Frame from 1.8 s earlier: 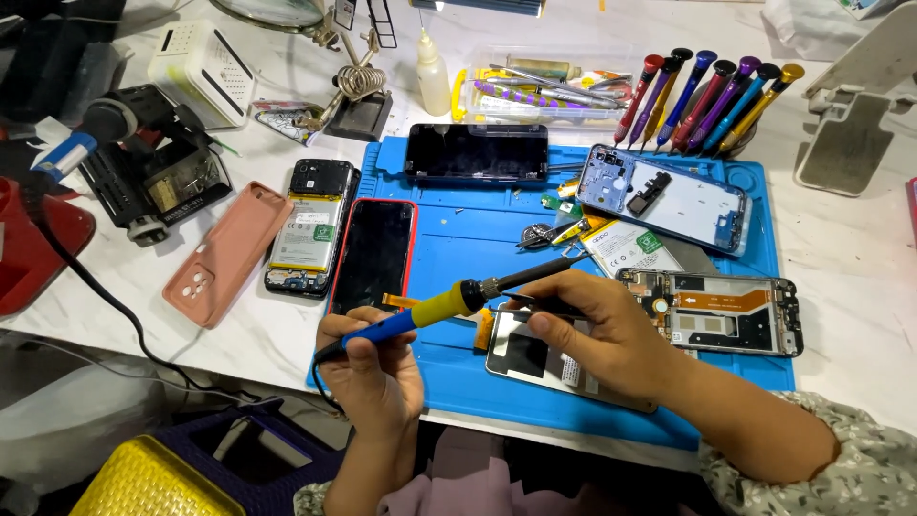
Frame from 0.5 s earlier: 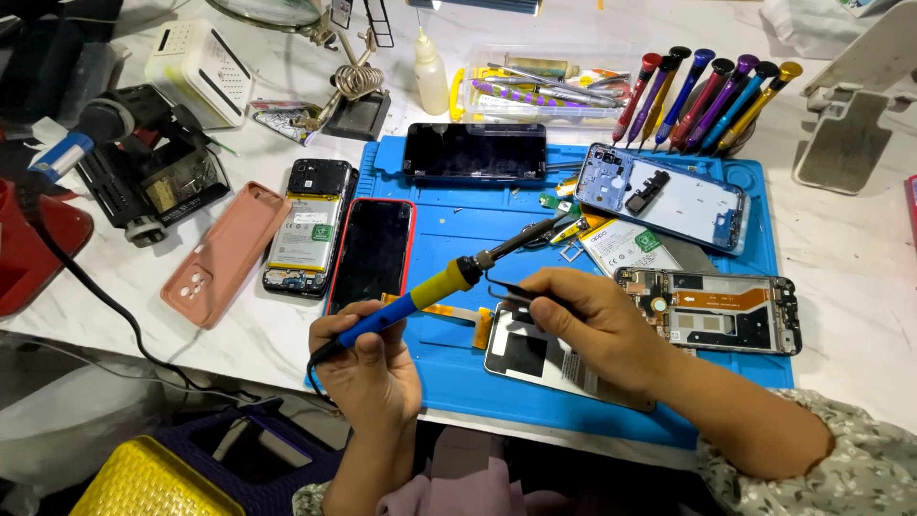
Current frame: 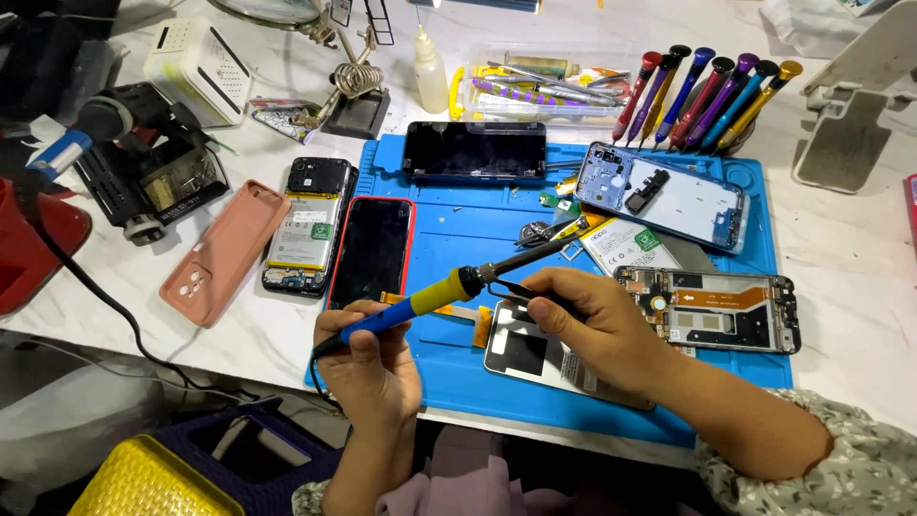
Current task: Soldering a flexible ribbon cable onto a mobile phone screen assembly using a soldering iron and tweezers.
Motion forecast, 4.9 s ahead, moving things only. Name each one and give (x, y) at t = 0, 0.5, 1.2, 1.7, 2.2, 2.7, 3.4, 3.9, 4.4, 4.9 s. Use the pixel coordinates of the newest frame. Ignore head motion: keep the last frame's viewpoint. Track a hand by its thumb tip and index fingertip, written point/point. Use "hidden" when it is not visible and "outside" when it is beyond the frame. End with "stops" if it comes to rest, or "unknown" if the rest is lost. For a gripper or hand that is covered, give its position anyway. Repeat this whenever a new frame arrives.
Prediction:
blue and yellow soldering iron: (436, 297) (446, 301) (451, 295) (457, 295) (461, 295) (447, 302) (455, 297) (437, 291) (400, 274) (432, 292)
curved metal tweezers: (534, 294) (541, 295) (540, 285) (537, 279) (535, 278) (535, 295) (538, 282) (528, 288) (524, 289) (534, 266)
left hand: (358, 337)/(352, 321) (363, 329)/(368, 324) (390, 340)/(373, 327) (407, 345)/(386, 336) (412, 353)/(389, 346) (365, 347)/(373, 329) (404, 347)/(388, 332) (377, 344)/(362, 331) (343, 337)/(337, 319) (382, 344)/(372, 330)
right hand: (532, 303)/(508, 306) (536, 303)/(514, 288) (542, 292)/(523, 309) (546, 285)/(532, 309) (547, 285)/(521, 302) (535, 302)/(510, 300) (551, 289)/(533, 311) (533, 294)/(507, 306) (535, 303)/(532, 281) (539, 284)/(549, 255)

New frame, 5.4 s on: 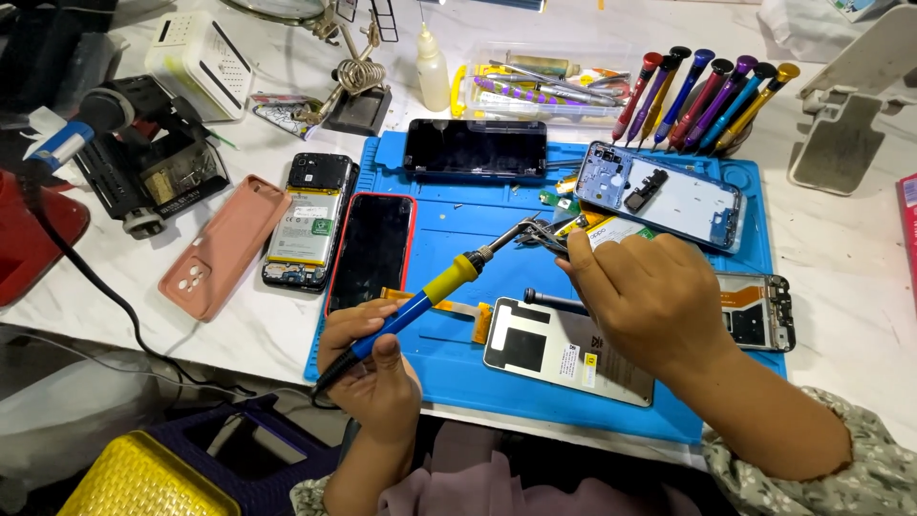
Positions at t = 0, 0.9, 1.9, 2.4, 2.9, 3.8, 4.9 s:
blue and yellow soldering iron: (437, 290) (438, 290) (451, 299) (456, 293) (459, 294) (469, 309) (467, 311)
curved metal tweezers: (557, 248) (556, 249) (540, 294) (532, 292) (534, 292) (546, 290) (547, 299)
left hand: (385, 338)/(376, 325) (384, 335)/(374, 326) (376, 313)/(387, 313) (383, 318)/(389, 311) (390, 331)/(395, 320) (430, 357)/(419, 335) (419, 354)/(418, 340)
right hand: (559, 260)/(571, 240) (561, 260)/(573, 246) (539, 307)/(524, 289) (529, 301)/(509, 305) (538, 302)/(516, 312) (551, 305)/(535, 321) (546, 311)/(533, 327)

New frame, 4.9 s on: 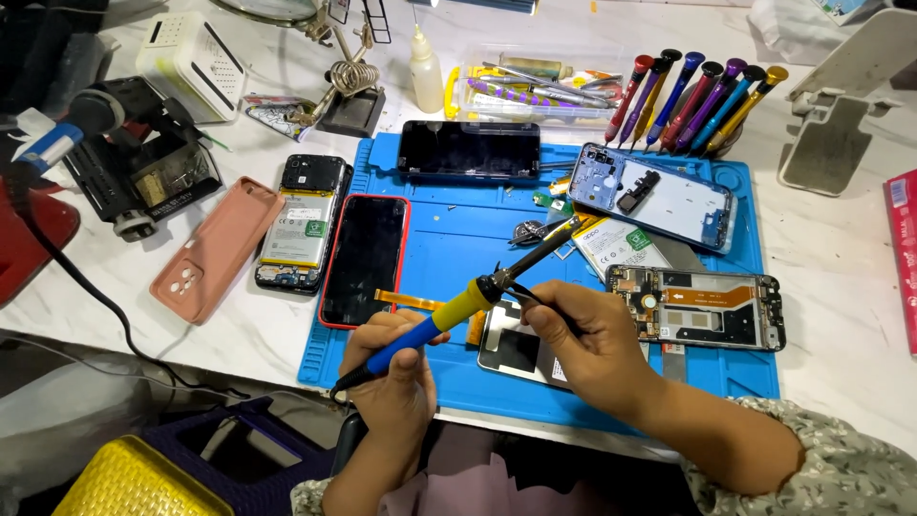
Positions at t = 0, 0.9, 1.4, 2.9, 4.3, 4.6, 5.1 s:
blue and yellow soldering iron: (454, 311) (460, 308) (461, 305) (358, 323) (378, 330) (374, 320) (361, 291)
curved metal tweezers: (533, 298) (528, 289) (523, 285) (583, 230) (543, 309) (543, 305) (554, 295)
left hand: (406, 354)/(405, 340) (432, 353)/(413, 344) (437, 352)/(417, 345) (284, 327)/(300, 328) (328, 326)/(330, 330) (322, 323)/(321, 322) (324, 323)/(297, 308)
right hand: (532, 310)/(520, 326) (531, 304)/(519, 322) (528, 302)/(517, 322) (596, 241)/(604, 227) (534, 317)/(544, 307) (538, 309)/(545, 302) (559, 287)/(563, 289)

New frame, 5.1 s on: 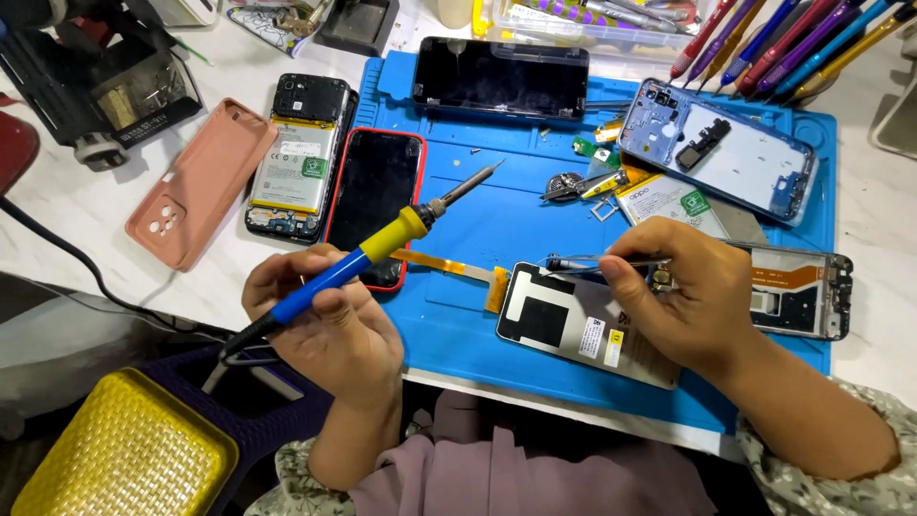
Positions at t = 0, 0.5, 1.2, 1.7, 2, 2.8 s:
blue and yellow soldering iron: (370, 252) (362, 259) (383, 300) (397, 316) (400, 318) (405, 318)
left hand: (324, 293)/(291, 269) (278, 296)/(305, 278) (318, 303)/(316, 301) (358, 320)/(339, 324) (365, 321)/(347, 325) (374, 324)/(355, 327)

